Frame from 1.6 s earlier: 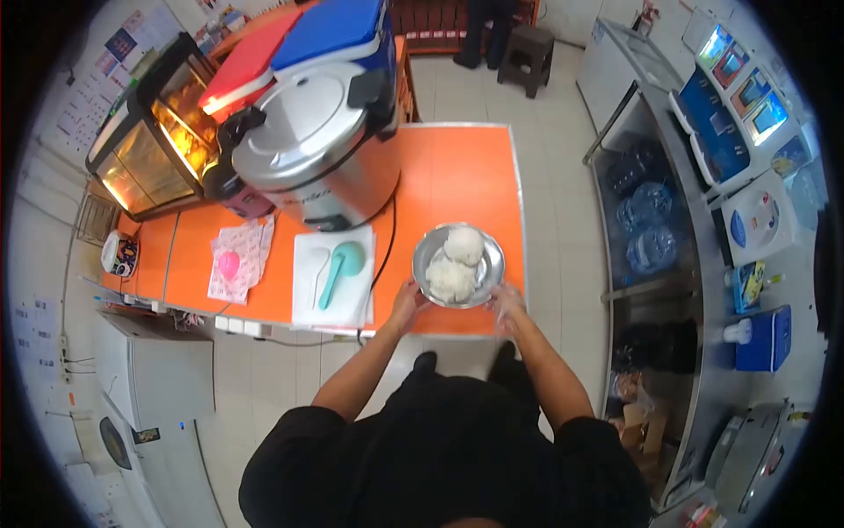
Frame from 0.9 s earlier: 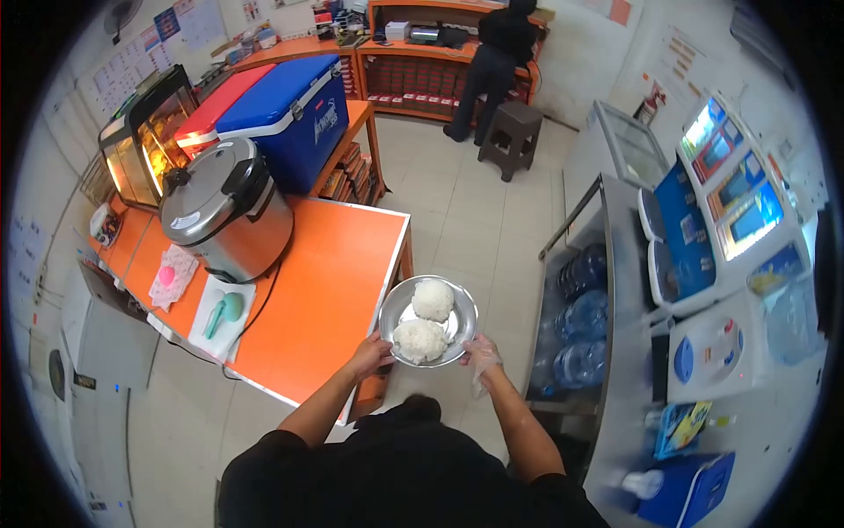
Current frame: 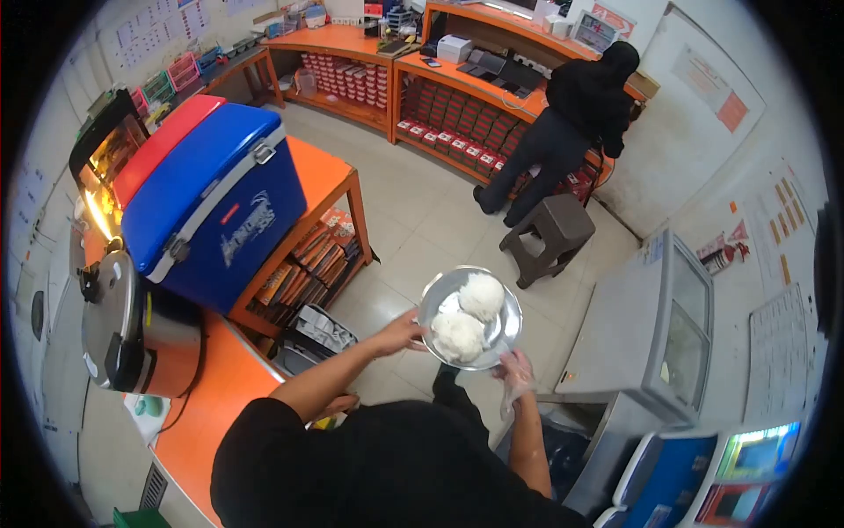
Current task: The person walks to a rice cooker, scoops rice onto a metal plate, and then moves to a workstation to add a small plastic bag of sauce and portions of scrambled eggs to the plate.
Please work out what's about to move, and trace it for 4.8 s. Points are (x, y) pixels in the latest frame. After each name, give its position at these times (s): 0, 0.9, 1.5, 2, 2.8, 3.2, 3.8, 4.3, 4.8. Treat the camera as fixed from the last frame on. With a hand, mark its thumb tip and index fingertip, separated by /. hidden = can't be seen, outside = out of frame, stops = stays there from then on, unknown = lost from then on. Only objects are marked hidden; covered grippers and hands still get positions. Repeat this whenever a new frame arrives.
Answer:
metal plate with rice: (470, 318) (385, 96) (330, 69) (265, 92) (213, 104) (199, 121) (196, 133) stops
left hand: (424, 326)/(431, 312) (371, 110)/(368, 111) (321, 81)/(319, 83) (263, 103)/(262, 105) (213, 112)/(212, 112) (199, 129)/(199, 130) (195, 142)/(195, 144) (185, 136)/(187, 136) (187, 124)/(189, 126)
right hand: (502, 355)/(502, 349) (501, 195)/(504, 196) (415, 122)/(415, 121) (329, 96)/(330, 96) (267, 104)/(269, 104) (242, 103)/(243, 103) (224, 110)/(224, 111) (208, 119)/(209, 120) (195, 101)/(196, 101)

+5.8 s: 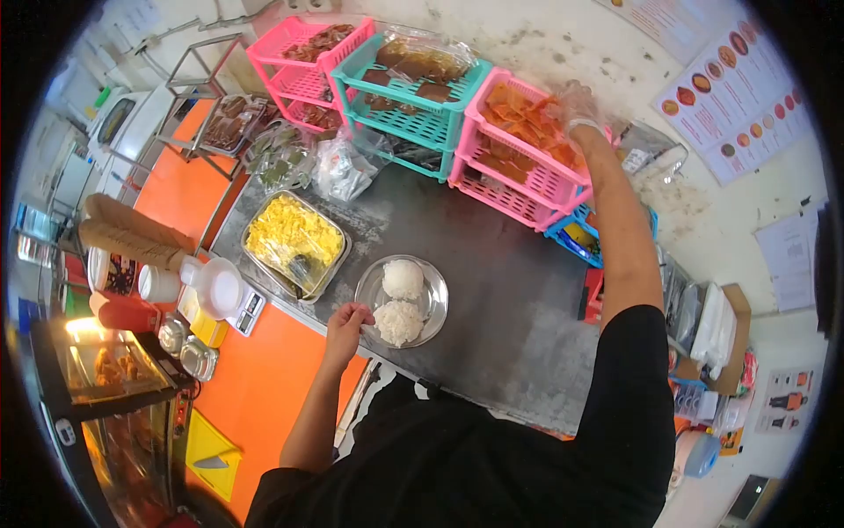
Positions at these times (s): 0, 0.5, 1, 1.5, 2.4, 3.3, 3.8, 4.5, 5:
orange sauce packet: hidden (558, 92) (563, 94) (578, 130) (586, 147) (434, 362) (436, 372) (452, 380) (455, 374)
orange sauce packet: hidden hidden hidden hidden (565, 174) (423, 369) (421, 379) (425, 382) (426, 374)
left hand: (362, 304)/(367, 309) (369, 308)/(375, 313) (448, 312)/(450, 318) (400, 329)/(405, 334) (460, 296)/(456, 276) (433, 351)/(431, 348) (423, 368)/(423, 360) (437, 371)/(443, 360) (438, 366)/(436, 358)
right hand: (554, 103)/(555, 89) (571, 84)/(568, 83) (578, 87)/(573, 85) (580, 124)/(586, 112) (598, 150)/(595, 127) (453, 339)/(457, 312) (436, 348)/(440, 343) (458, 350)/(464, 350) (462, 350)/(463, 345)

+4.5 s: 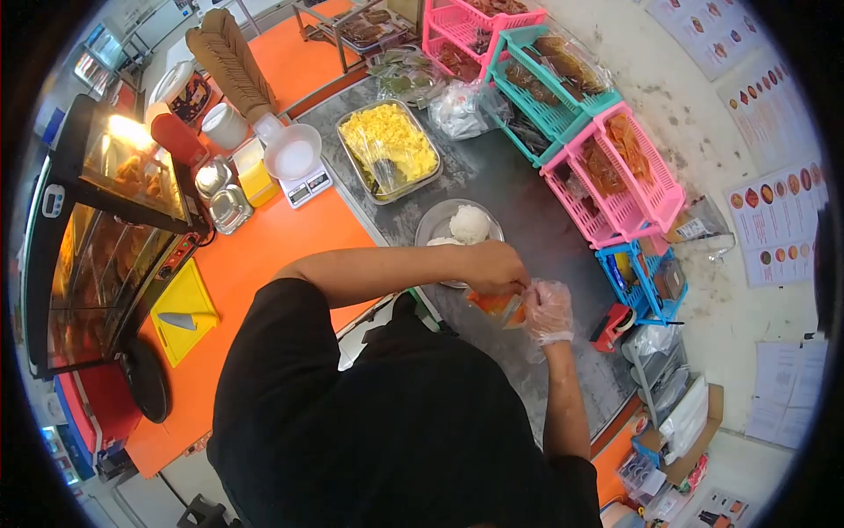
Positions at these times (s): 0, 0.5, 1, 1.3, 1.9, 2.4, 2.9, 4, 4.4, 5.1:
orange sauce packet: (514, 310) (516, 308) (503, 297) (492, 285) (509, 280) (534, 294) (592, 294) (564, 317) (505, 257) (464, 232)
orange sauce packet: (488, 302) (489, 297) (481, 283) (463, 271) (488, 256) (516, 258) (575, 223) hidden hidden hidden
left hand: (511, 292)/(516, 287) (518, 284)/(515, 279) (494, 272)/(492, 268) (483, 258)/(477, 255) (498, 250)/(498, 248) (526, 262)/(529, 262) (596, 224)/(590, 226) (633, 170)/(628, 164) (421, 227)/(417, 225) (413, 239)/(409, 236)
right hand: (531, 285)/(534, 289) (525, 293)/(525, 290) (507, 280)/(511, 280) (500, 272)/(504, 272) (516, 263)/(515, 266) (544, 274)/(544, 276) (613, 286)/(610, 281) (577, 322)/(578, 322) (518, 254)/(520, 252) (472, 223)/(476, 219)

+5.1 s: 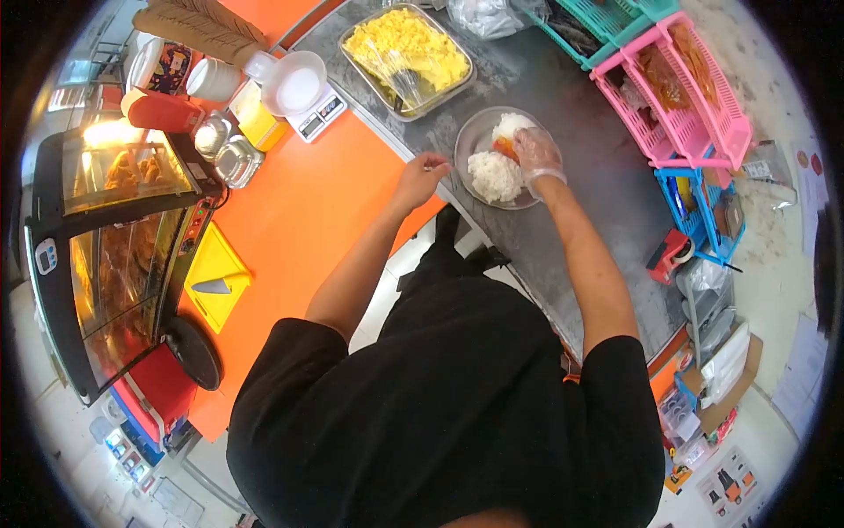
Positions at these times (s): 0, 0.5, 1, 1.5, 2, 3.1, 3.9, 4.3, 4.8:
green sauce packet: hidden hidden hidden outside (519, 68) (479, 332) (400, 414) (382, 440) (371, 441)
left hand: (448, 163)/(443, 159) (426, 88)/(420, 89) (438, 3)/outside outside (504, 50)/(508, 54) (465, 332)/(471, 331) (387, 420)/(392, 416) (368, 440)/(372, 436) (357, 446)/(362, 440)
right hand: (514, 139)/(518, 133) (510, 140)/(520, 145) (554, 167)/(557, 167) (587, 203)/(589, 201) (532, 89)/(531, 84) (478, 322)/(477, 314) (399, 406)/(399, 402) (374, 437)/(376, 434) (361, 436)/(366, 435)

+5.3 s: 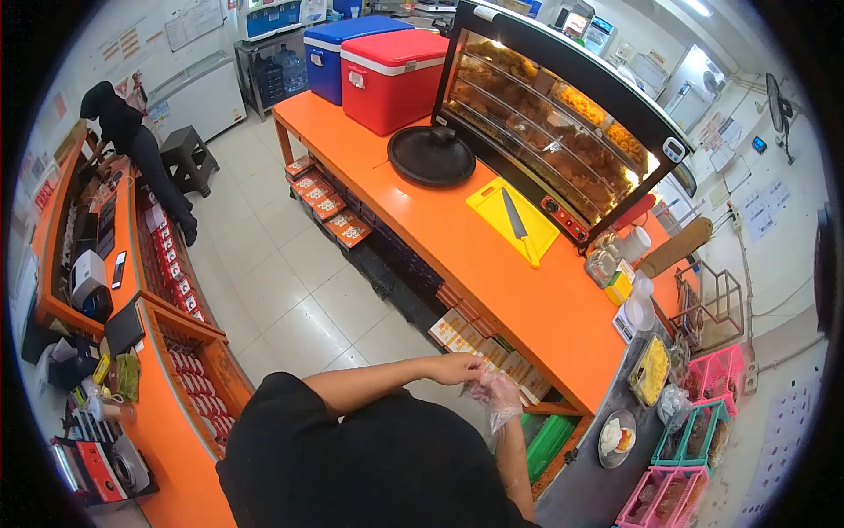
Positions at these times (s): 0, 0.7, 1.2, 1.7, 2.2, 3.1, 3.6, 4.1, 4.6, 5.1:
green sauce packet: (475, 387) (482, 383) (480, 384) (482, 382) (488, 378) (483, 402) (501, 405) (560, 411) (636, 443) (625, 428)
left hand: (483, 373)/(478, 377) (487, 370)/(485, 371) (484, 368)/(484, 369) (489, 371)/(484, 374) (496, 379)/(489, 380) (501, 410)/(495, 400) (519, 408)/(513, 399) (562, 415)/(554, 402) (627, 425)/(623, 416) (640, 403)/(635, 395)
right hand: (486, 374)/(484, 377) (491, 371)/(491, 373) (490, 370)/(490, 373) (489, 374)/(487, 378) (497, 379)/(493, 385) (480, 409)/(483, 410) (492, 410)/(494, 417) (568, 422)/(571, 424) (650, 446)/(649, 447) (645, 430)/(642, 433)

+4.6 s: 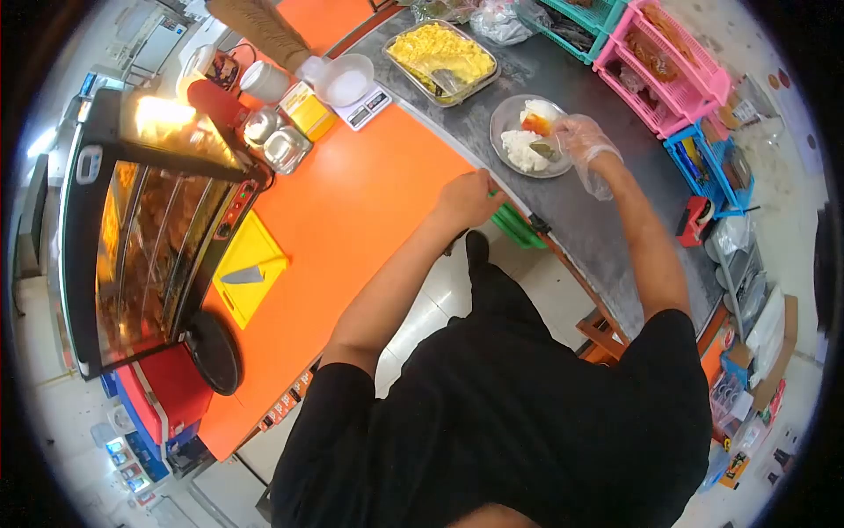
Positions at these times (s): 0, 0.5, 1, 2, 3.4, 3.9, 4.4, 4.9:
green sauce packet: (543, 149) (517, 128) (514, 118) stops
green sauce packet: hidden hidden hidden (444, 0) (447, 140) (406, 205) (381, 245) (369, 251)
left hand: (503, 192)/(486, 187) (479, 118)/(464, 122) (501, 111)/(494, 107) (474, 93)/(471, 87) (448, 131)/(447, 135) (399, 198)/(409, 201) (376, 238)/(385, 241) (360, 244)/(372, 249)
right hand: (559, 131)/(559, 129) (529, 97)/(534, 99) (545, 97)/(553, 97) outside (451, 137)/(456, 137) (416, 208)/(422, 198) (384, 241)/(390, 244) (371, 251)/(375, 244)

